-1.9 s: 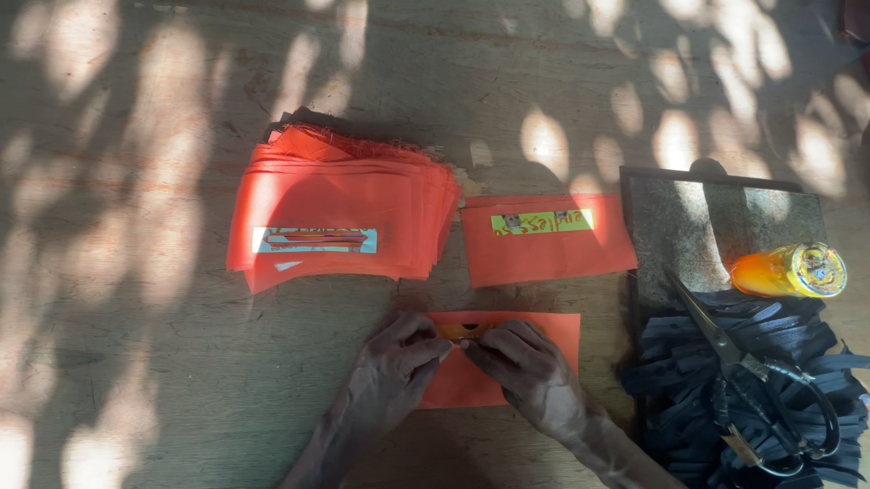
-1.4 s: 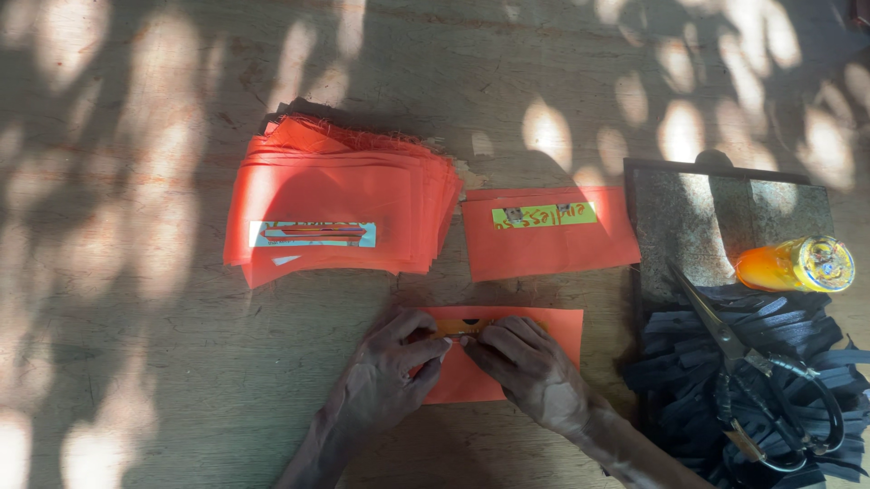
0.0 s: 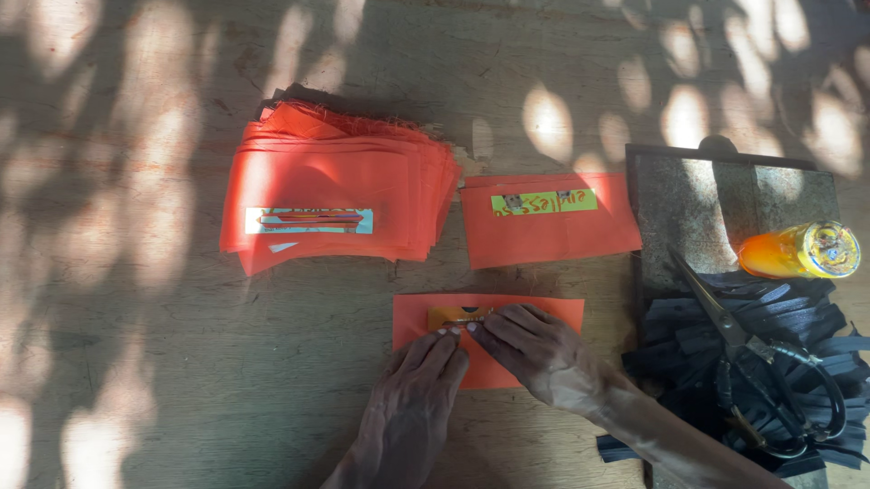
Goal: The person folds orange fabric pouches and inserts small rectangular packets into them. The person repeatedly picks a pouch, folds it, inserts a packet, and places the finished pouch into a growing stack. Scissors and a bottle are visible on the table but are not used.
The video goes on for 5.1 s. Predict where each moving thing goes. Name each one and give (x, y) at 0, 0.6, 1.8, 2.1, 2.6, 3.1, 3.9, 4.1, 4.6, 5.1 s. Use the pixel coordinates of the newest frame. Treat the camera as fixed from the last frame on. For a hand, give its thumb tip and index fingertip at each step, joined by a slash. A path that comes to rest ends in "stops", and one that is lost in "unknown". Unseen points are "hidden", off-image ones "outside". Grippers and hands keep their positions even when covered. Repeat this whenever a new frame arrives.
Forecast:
orange fabric pouch with orange printed strip: (488, 341) (490, 342) (491, 342) (486, 348) (507, 290) (512, 281) (489, 303) stops
left hand: (449, 382)/(458, 352) (444, 381)/(469, 324) (437, 373)/(456, 342) (444, 366)/(450, 346) (516, 388)/(478, 311) (497, 342)/(463, 291) (414, 323)/(401, 292) (444, 338)/(445, 316) (444, 337)/(454, 320) (445, 342)/(450, 331)
right hand: (494, 351)/(478, 328) (513, 350)/(497, 327) (582, 332)/(583, 297) (498, 339)/(506, 308) (513, 322)/(519, 278) (508, 325)/(509, 289) (573, 312)/(599, 290) (492, 337)/(491, 316) (491, 336)/(472, 318) (487, 351)/(468, 326)

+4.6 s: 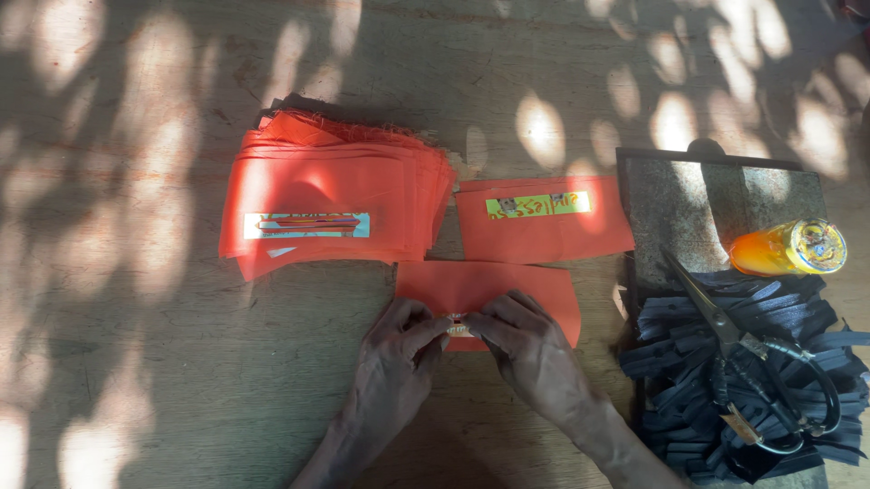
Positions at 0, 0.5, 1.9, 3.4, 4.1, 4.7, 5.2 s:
orange fabric pouch with orange printed strip: (485, 306) (488, 308) (489, 310) (486, 309) (481, 310) (465, 290) (451, 287)
left hand: (441, 338)/(450, 321) (442, 344)/(446, 333) (446, 327)/(436, 317) (445, 379)/(462, 326) (451, 382)/(458, 331) (494, 368)/(487, 339) (494, 336)/(487, 318)
right hand: (487, 337)/(468, 320) (483, 352)/(464, 327) (484, 364)/(468, 337) (519, 364)/(502, 331) (577, 331)/(584, 306) (542, 333)/(559, 294) (521, 330)/(533, 289)

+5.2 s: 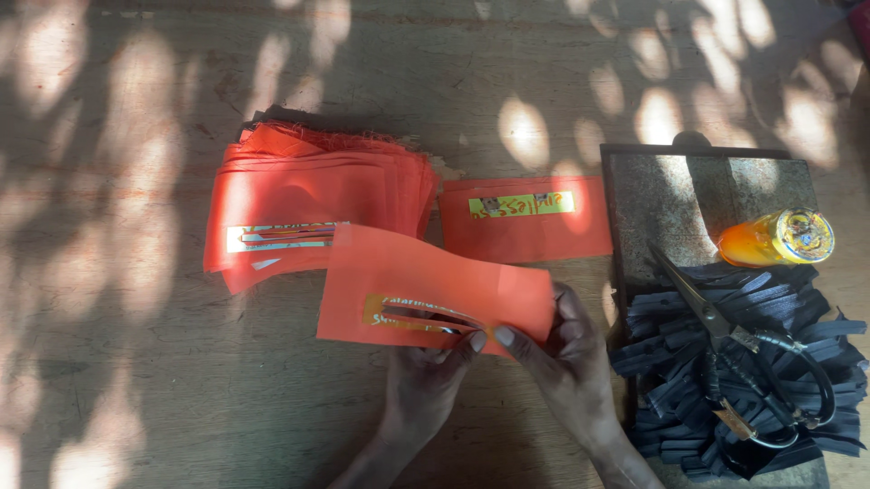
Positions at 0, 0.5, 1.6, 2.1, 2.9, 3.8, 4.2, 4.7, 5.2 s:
orange fabric pouch with orange printed strip: (435, 292) (437, 292) (495, 304) (477, 310) (491, 303) (458, 296) (407, 314) (401, 324) (400, 321)
left hand: (480, 339)/(474, 321) (478, 345)/(473, 319) (417, 324)/(424, 294) (426, 329)/(410, 302) (414, 309)/(398, 288) (422, 341)/(425, 287) (441, 319)/(442, 300) (451, 329)/(455, 324) (445, 323)/(446, 314)
right hand: (506, 332)/(517, 290) (505, 330)/(509, 289) (558, 326)/(603, 263) (539, 347)/(548, 302) (547, 336)/(561, 290) (537, 331)/(545, 289) (510, 326)/(532, 288) (466, 329)/(492, 295) (476, 318)/(490, 295)

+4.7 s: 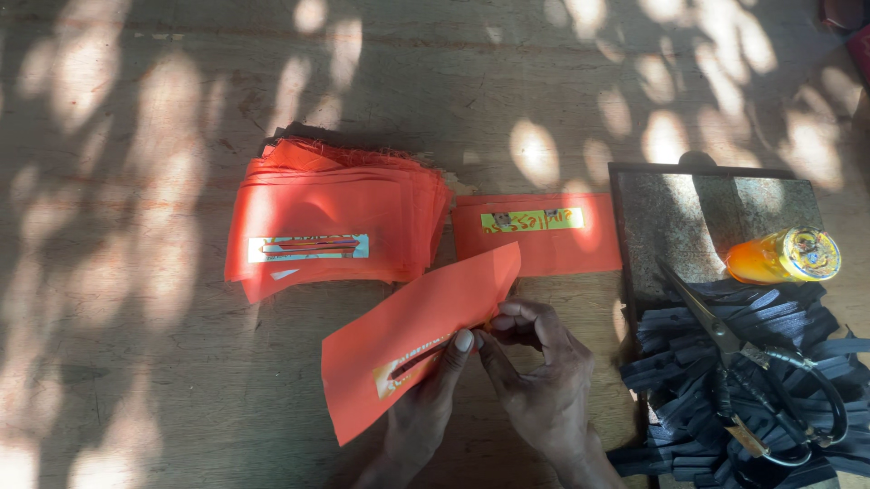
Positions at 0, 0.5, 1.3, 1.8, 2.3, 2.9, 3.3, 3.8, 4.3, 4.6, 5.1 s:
orange fabric pouch with orange printed strip: (415, 334) (414, 331) (416, 328) (433, 317) (434, 316) (427, 330) (431, 329) (416, 339) (420, 340) (413, 338) (415, 329)
left hand: (464, 340)/(468, 336) (459, 333)/(459, 326) (449, 334)/(450, 320) (476, 354)/(460, 315) (477, 357)/(468, 328) (471, 357)/(466, 329) (462, 338)/(462, 324) (455, 336)/(453, 321) (463, 343)/(458, 325) (454, 337)/(452, 322) (470, 349)/(460, 328)
right hand: (479, 341)/(504, 307) (489, 330)/(502, 308) (505, 338)/(515, 285) (497, 333)/(519, 276) (498, 336)/(512, 294) (492, 343)/(508, 300) (500, 333)/(495, 302) (491, 344)/(490, 307) (483, 349)/(495, 312) (502, 349)/(496, 308) (485, 358)/(487, 330)

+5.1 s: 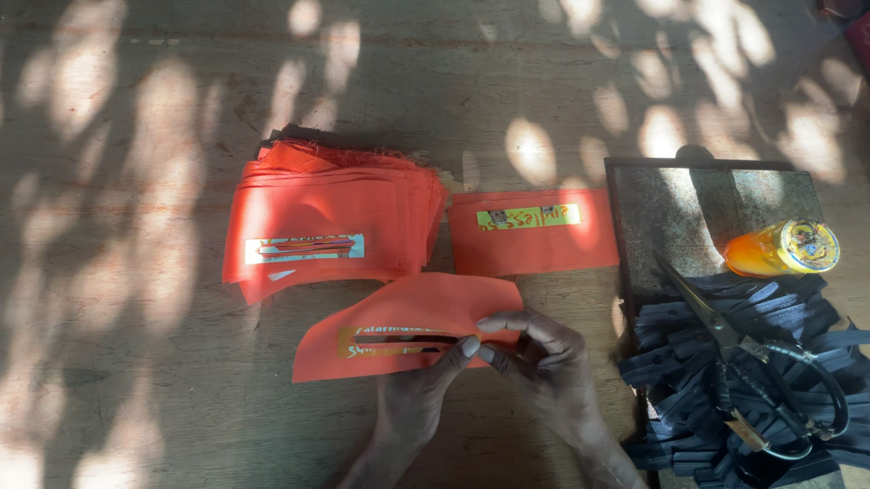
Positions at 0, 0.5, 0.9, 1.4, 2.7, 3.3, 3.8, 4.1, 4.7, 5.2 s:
orange fabric pouch with orange printed strip: (412, 327) (492, 324) (469, 316) (312, 212) (305, 219) stops
orange fabric pouch with yellow-green printed strip: (533, 232) (533, 232) (533, 232) (533, 232) (530, 230) (547, 316) (500, 354) (503, 369) (472, 430) (488, 382)
left hand: (467, 346)/(457, 325) (439, 340)/(430, 326) (386, 326)/(374, 278) (325, 267)/(291, 204) (494, 310)/(491, 262) (485, 311)/(495, 281) (462, 356)/(450, 294) (446, 365)/(440, 302) (264, 218)/(299, 184) (322, 245)/(334, 200)
right hand: (482, 355)/(484, 327) (563, 357)/(564, 325) (544, 346)/(541, 313) (384, 232)/(383, 197) (531, 221)/(528, 220) (507, 338)/(506, 327) (500, 349)/(497, 326) (498, 348)/(484, 331) (542, 281)/(535, 252) (526, 324)/(516, 305)

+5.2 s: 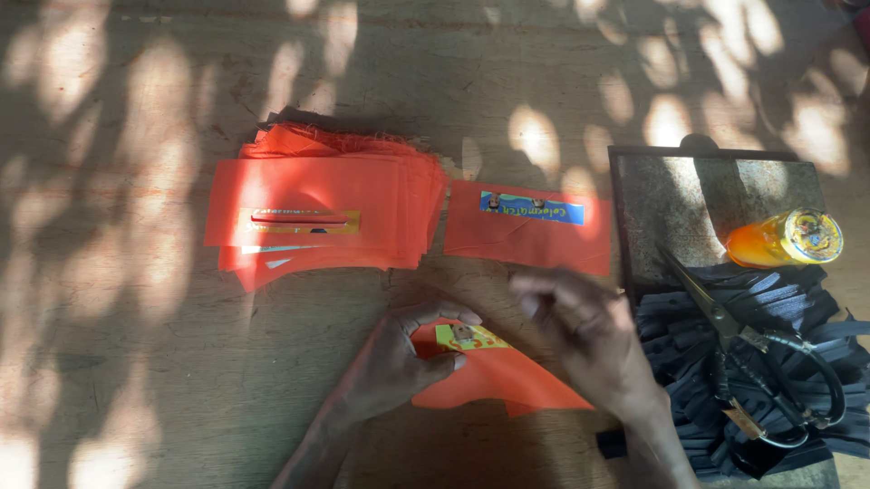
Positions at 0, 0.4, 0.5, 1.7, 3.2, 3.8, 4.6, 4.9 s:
orange fabric pouch with yellow-green printed strip: (491, 368) (504, 392) (503, 387) (483, 354) stops
left hand: (322, 228)/(336, 183) (469, 382)/(485, 322) (474, 374)/(485, 305) (439, 347)/(444, 334) (445, 351)/(441, 345) (436, 378)/(452, 349) (441, 392)/(460, 347) (454, 390)/(464, 340)
right hand: (528, 311)/(519, 292) (523, 378)/(518, 350) (519, 374)/(516, 351) (477, 346)/(467, 333) (475, 370)/(462, 349) (475, 369)/(465, 352) (501, 372)/(484, 343) (506, 374)/(487, 341)

